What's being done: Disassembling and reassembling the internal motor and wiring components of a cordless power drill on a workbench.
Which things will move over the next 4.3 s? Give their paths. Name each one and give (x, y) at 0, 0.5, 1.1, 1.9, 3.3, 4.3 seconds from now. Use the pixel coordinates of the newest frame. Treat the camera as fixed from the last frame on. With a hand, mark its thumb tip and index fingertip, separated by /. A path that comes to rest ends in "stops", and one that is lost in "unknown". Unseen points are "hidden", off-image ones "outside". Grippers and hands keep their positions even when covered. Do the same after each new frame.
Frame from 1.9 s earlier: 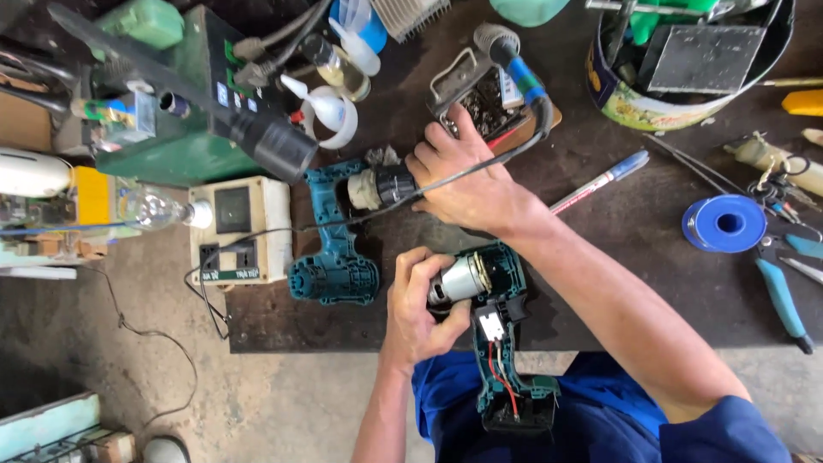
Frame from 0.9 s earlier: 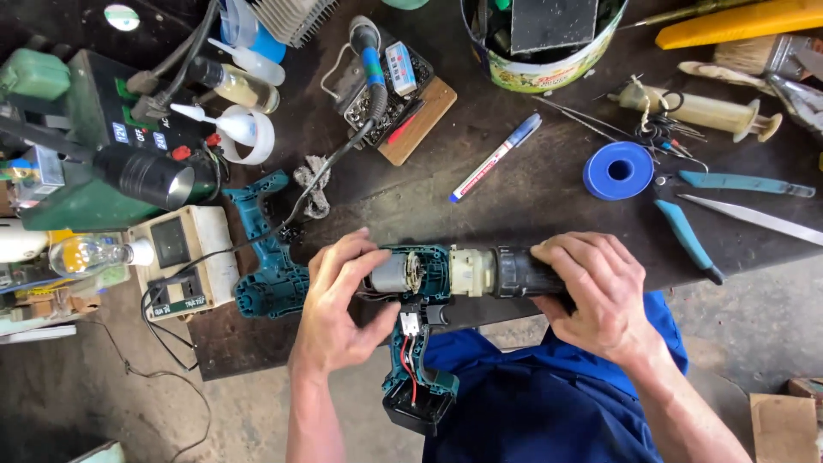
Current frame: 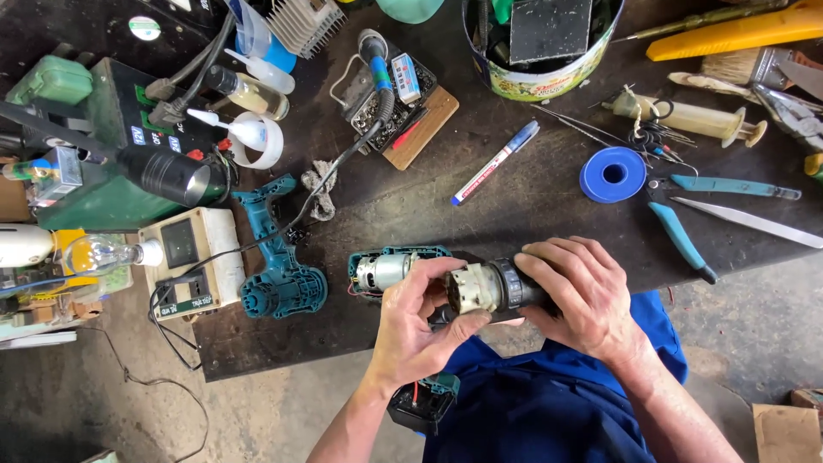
cream and black gearbox with chuck: (504, 286) (516, 291) (508, 284) (506, 279) (465, 262) (470, 260)
silver cylindrical drill motor: (387, 271) (387, 271) (384, 279) (394, 277) (359, 290) (353, 293)
teal drill housing half with trigger, wiring and black battery: (411, 332) (411, 332) (400, 338) (405, 329) (364, 346) (357, 348)
left hand: (487, 317)/(465, 271) (479, 345)/(456, 272) (388, 301)/(412, 268) (399, 298)/(400, 256) (381, 301)/(363, 264) (375, 306)/(357, 268)
right hand: (518, 294)/(520, 257) (521, 303)/(527, 255) (510, 303)/(520, 255) (502, 299)/(515, 249) (467, 282)/(462, 238) (469, 279)/(465, 232)

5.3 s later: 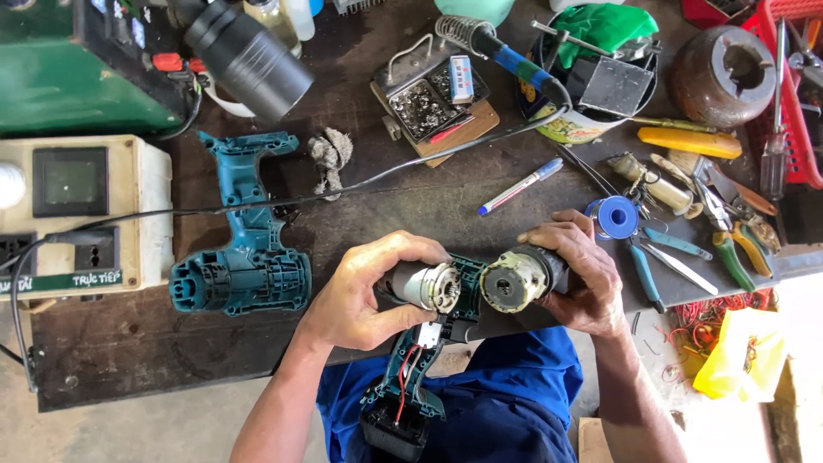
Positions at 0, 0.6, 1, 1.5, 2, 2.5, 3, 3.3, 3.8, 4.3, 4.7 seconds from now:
cream and black gearbox with chuck: (527, 275) (529, 274) (533, 272) (540, 270) (534, 275) (534, 278) (533, 280) (532, 278) (544, 276) (543, 279) (550, 285)
silver cylindrical drill motor: (422, 284) (425, 289) (428, 292) (429, 282) (424, 279) (418, 261) stops
teal drill housing half with trigger, wiring and black battery: (424, 342) (441, 340) (455, 347) (460, 351) (453, 350) (445, 321) (442, 323) (437, 324) (423, 319) stops
left hand: (439, 313)/(443, 263) (441, 321)/(441, 268) (436, 328)/(435, 272) (434, 315)/(432, 260) (431, 313)/(432, 253) (428, 289)/(423, 239) (436, 289)/(432, 242) (442, 296)/(435, 247) (436, 289)/(441, 246) stops
right hand: (522, 298)/(533, 243) (522, 300)/(531, 243) (525, 295)/(537, 239) (545, 294)/(536, 239) (537, 297)/(535, 240) (534, 299)/(534, 244) (539, 306)/(531, 246) (528, 307)/(536, 247) (544, 308)/(543, 244) stops

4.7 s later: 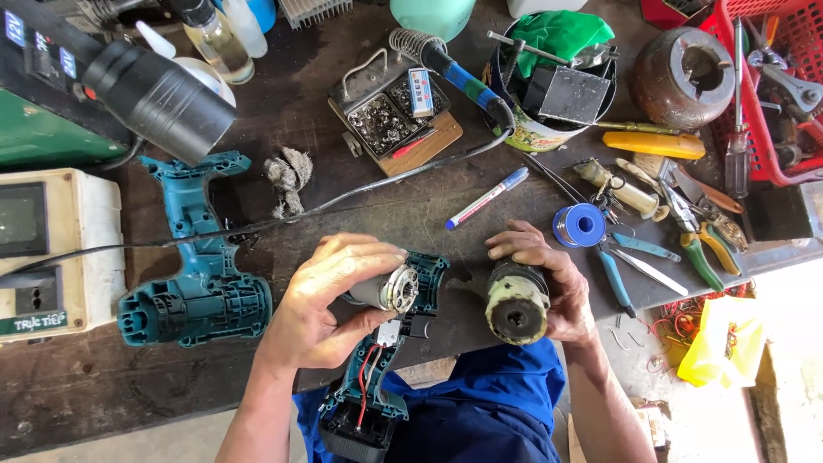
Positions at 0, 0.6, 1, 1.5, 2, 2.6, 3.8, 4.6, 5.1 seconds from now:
cream and black gearbox with chuck: (518, 298) (508, 295) (506, 295) (494, 287) (486, 285) (480, 275) (485, 279) stops
left hand: (401, 311)/(402, 267) (400, 309)/(403, 266) (401, 308)/(402, 267) (401, 309)/(406, 268) (403, 309)/(408, 268) (402, 298)/(400, 243) (400, 281)/(409, 271) (393, 282)/(406, 263) (405, 297)/(405, 264)
right hand: (510, 318)/(514, 261) (502, 314)/(506, 261) (502, 315)/(502, 260) (502, 322)/(495, 253) (499, 324)/(492, 254) (488, 311)/(493, 248) (486, 312)/(493, 252) (483, 313)/(488, 254) (499, 318)/(488, 254)

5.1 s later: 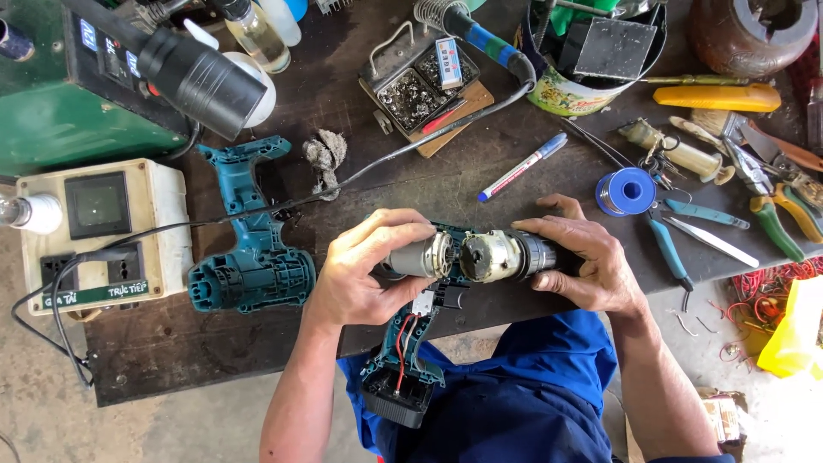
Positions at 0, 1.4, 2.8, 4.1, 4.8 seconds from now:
cream and black gearbox with chuck: (514, 255) (527, 280) (521, 263) (530, 266) (531, 265)
silver cylindrical drill motor: (419, 255) (415, 261) (425, 264) (432, 272) (436, 272)
left hand: (435, 267)/(432, 234) (427, 274)/(420, 239) (432, 276)/(427, 240) (446, 295)/(435, 251) (446, 290)/(441, 244)
right hand: (533, 289)/(521, 225) (538, 303)/(534, 246) (531, 302)/(526, 232) (544, 316)/(533, 236) (531, 306)/(531, 238)

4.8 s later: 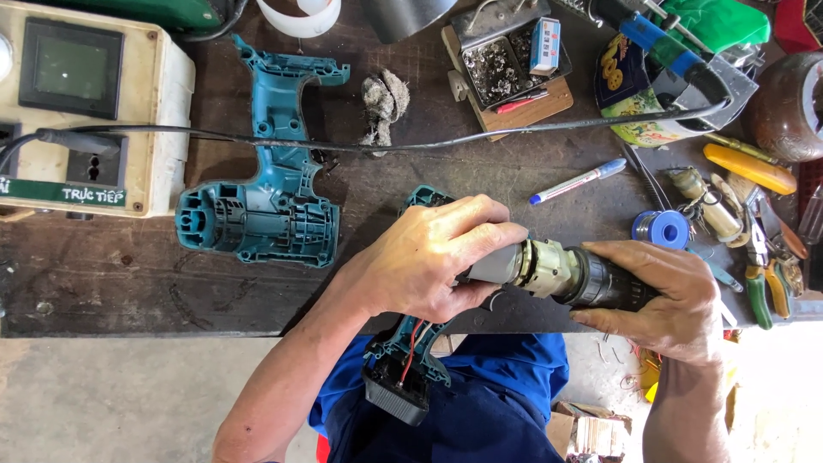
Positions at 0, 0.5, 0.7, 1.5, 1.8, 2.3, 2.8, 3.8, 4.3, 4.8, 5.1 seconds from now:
cream and black gearbox with chuck: (581, 277) (580, 278) (579, 277) (581, 279) (580, 279) (579, 278) (582, 279) (568, 268) (561, 256) stops
silver cylindrical drill motor: (496, 261) (494, 264) (493, 264) (495, 268) (494, 267) (494, 267) (495, 269) (487, 258) (483, 246) (487, 246) (480, 237)
left hand: (495, 282)/(520, 234) (495, 278)/(517, 237) (493, 277)/(517, 238) (489, 279)/(517, 240) (490, 278)/(515, 236) (489, 279)/(517, 238) (491, 279)/(516, 242) (490, 277)/(509, 235) (488, 275)/(500, 224) (491, 274)/(503, 225) (493, 268)/(494, 211)
right hand: (571, 317)/(588, 249) (569, 320)/(590, 247) (569, 320)/(589, 248) (566, 321)/(588, 249) (566, 320)/(594, 251) (572, 315)/(599, 253) (566, 315)/(593, 247) (564, 311)/(573, 240) (552, 299)/(561, 227) (552, 297)/(570, 226) (600, 276)/(583, 243)

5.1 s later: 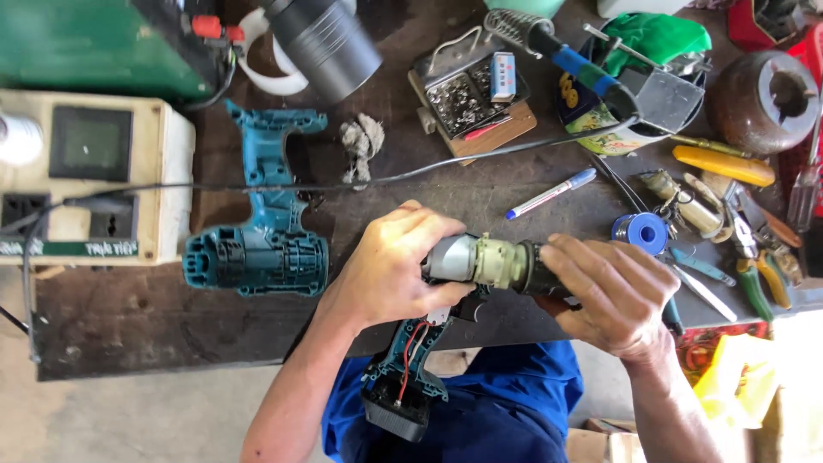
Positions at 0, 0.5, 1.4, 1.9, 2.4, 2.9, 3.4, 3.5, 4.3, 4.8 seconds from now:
cream and black gearbox with chuck: (529, 268) (539, 275) (524, 271) (520, 280) (518, 280) (516, 280) stops
left hand: (467, 285)/(460, 233) (489, 285)/(485, 249) (451, 272)/(482, 223) (454, 275)/(478, 239) (390, 242)/(381, 191) (386, 275)/(396, 240) (371, 255)/(394, 234) (368, 244)/(392, 236) (385, 258)/(394, 255) (389, 262)/(395, 256)
right hand: (567, 284)/(546, 254) (552, 299)/(551, 260) (516, 296)/(539, 245) (506, 301)/(526, 250) (499, 301)/(524, 250) (494, 306)/(517, 249) stops

